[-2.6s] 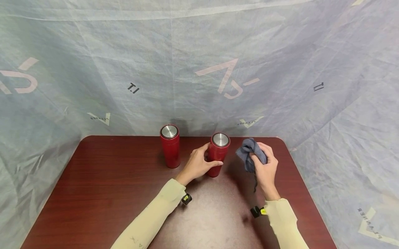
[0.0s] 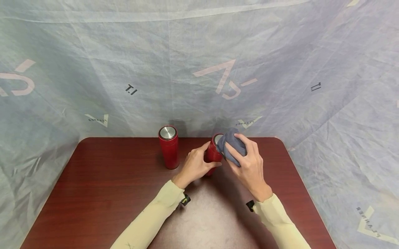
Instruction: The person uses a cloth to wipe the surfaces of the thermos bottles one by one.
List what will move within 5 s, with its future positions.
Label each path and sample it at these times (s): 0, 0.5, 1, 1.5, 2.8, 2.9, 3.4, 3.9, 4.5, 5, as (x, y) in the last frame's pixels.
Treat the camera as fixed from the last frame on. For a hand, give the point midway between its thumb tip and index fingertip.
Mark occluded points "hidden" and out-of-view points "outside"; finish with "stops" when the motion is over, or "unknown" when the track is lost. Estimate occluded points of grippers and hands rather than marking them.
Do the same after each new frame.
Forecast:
red thermos bottle: (214, 154) (213, 154) (213, 154) (214, 153) (216, 157) (216, 157) (217, 156) (215, 155) (212, 149) (212, 145)
blue-gray cloth: (231, 145) (227, 145) (224, 139) (226, 137) (235, 143) (235, 143) (239, 146) (243, 152) (242, 166) (241, 174)
right hand: (226, 150) (222, 148) (220, 143) (221, 139) (229, 135) (229, 136) (234, 140) (241, 144) (244, 156) (246, 166)

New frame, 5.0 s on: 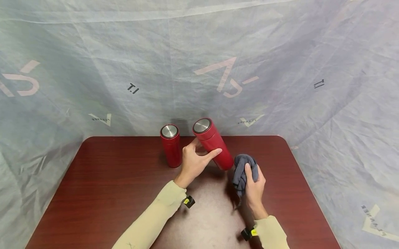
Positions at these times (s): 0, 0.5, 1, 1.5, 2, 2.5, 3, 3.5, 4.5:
blue-gray cloth: (243, 172) (237, 171) (236, 168) (237, 165) (234, 168) (231, 171) (224, 174) (225, 176) (234, 177)
right hand: (247, 164) (242, 163) (241, 160) (241, 155) (237, 152) (234, 154) (229, 160) (230, 164) (239, 165)

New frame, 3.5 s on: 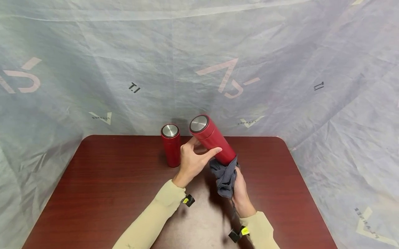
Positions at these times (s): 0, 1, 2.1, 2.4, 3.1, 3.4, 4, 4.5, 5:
red thermos bottle: (213, 140) (212, 142) (218, 145) (219, 146) (223, 145) (224, 145) stops
blue-gray cloth: (224, 176) (234, 177) (247, 173) (248, 171) (248, 167) (249, 165) (247, 166) (246, 168) (240, 173)
left hand: (216, 143) (215, 144) (223, 147) (223, 146) (226, 142) (226, 142) (228, 144) (226, 146) (213, 158)
right hand: (230, 164) (238, 165) (248, 162) (248, 160) (248, 158) (249, 158) (247, 160) (245, 162) (238, 167)

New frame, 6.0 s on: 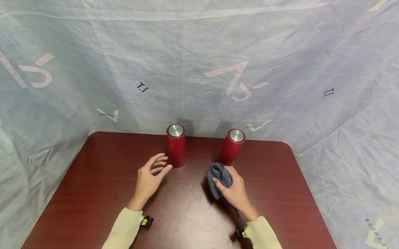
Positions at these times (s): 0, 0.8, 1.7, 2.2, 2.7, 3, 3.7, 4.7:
red thermos bottle: (176, 146) (176, 146) (177, 145) (174, 146) (174, 151) (177, 154) (180, 154) (177, 149)
blue-gray cloth: (218, 179) (200, 158) (197, 153) (197, 154) (197, 154) (194, 151) (191, 148) (196, 156)
left hand: (168, 161) (174, 136) (177, 133) (174, 134) (168, 137) (169, 140) (173, 139) (165, 133)
right hand: (216, 173) (198, 153) (196, 148) (196, 149) (195, 149) (192, 146) (186, 144) (191, 153)

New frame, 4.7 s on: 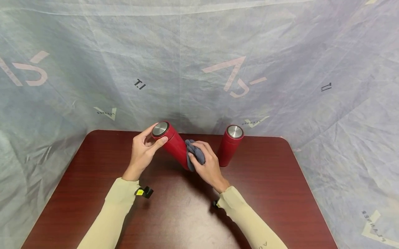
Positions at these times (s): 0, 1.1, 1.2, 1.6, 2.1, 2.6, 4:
red thermos bottle: (176, 146) (177, 148) (177, 148) (178, 153) (179, 156) (177, 157) (174, 156)
blue-gray cloth: (195, 154) (193, 152) (193, 151) (191, 148) (191, 147) (187, 150) (178, 185)
left hand: (163, 131) (167, 132) (168, 132) (172, 135) (174, 133) stops
right hand: (190, 150) (188, 146) (188, 145) (186, 142) (186, 144) (183, 154) (175, 193)

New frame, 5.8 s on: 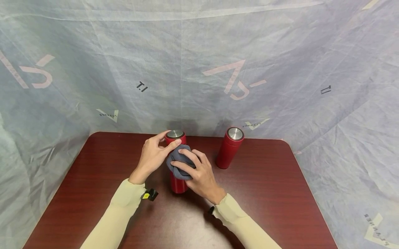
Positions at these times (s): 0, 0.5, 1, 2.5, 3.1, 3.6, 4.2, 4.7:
red thermos bottle: (178, 160) (177, 156) (177, 155) (181, 160) (182, 164) (182, 166) stops
blue-gray cloth: (181, 162) (184, 164) (193, 155) (197, 151) (199, 156) (198, 163) (200, 172) (200, 173)
left hand: (176, 136) (176, 138) (175, 141) (181, 154) (183, 157) (184, 159) stops
right hand: (178, 167) (181, 168) (188, 158) (187, 142) (186, 147) (184, 151) (186, 162) (186, 164)

